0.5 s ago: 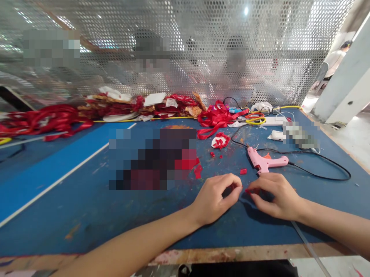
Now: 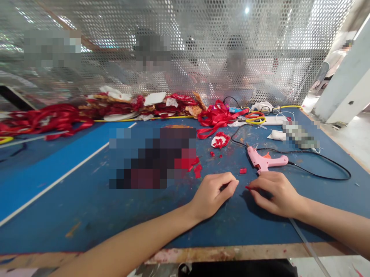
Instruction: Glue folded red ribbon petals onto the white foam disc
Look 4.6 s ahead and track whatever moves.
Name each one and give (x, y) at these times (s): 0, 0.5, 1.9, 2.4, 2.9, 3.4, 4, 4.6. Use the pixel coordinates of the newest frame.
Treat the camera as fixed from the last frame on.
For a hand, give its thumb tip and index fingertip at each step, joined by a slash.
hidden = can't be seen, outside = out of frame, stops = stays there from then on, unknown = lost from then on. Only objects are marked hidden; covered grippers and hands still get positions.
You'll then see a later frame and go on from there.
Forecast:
red ribbon petal: (247, 188) (250, 180) (246, 189) (246, 190) (246, 190) (245, 188) (246, 191) (246, 197)
left hand: (237, 181)/(233, 196) (247, 194)/(238, 196) (241, 191)/(247, 190) (243, 191)/(244, 192) (242, 190)/(243, 193) (241, 186)/(242, 191) (243, 191)/(242, 196) (245, 195)/(243, 200)
right hand: (252, 190)/(248, 191) (254, 182)/(251, 185) (251, 191)/(249, 194) (251, 190)/(249, 193) (250, 191)/(248, 193) (249, 192)/(246, 191) (249, 193)/(248, 195) (250, 201)/(257, 207)

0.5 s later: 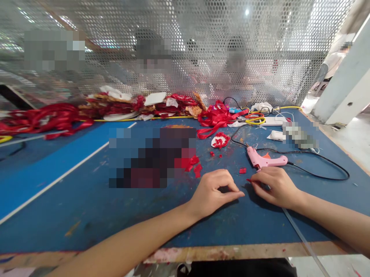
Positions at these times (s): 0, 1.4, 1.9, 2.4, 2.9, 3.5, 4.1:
red ribbon petal: (249, 180) (245, 188) (246, 189) (245, 189) (245, 188) (245, 191) (245, 196)
left hand: (247, 194)/(237, 196) (241, 191)/(246, 189) (242, 191)/(243, 192) (242, 190)/(243, 192) (241, 186)/(242, 190) (242, 191)/(241, 196) (245, 195)/(243, 199)
right hand: (254, 182)/(250, 184) (251, 190)/(248, 193) (251, 190)/(248, 193) (250, 191)/(248, 192) (249, 191)/(245, 191) (249, 192)/(247, 195) (250, 200)/(256, 206)

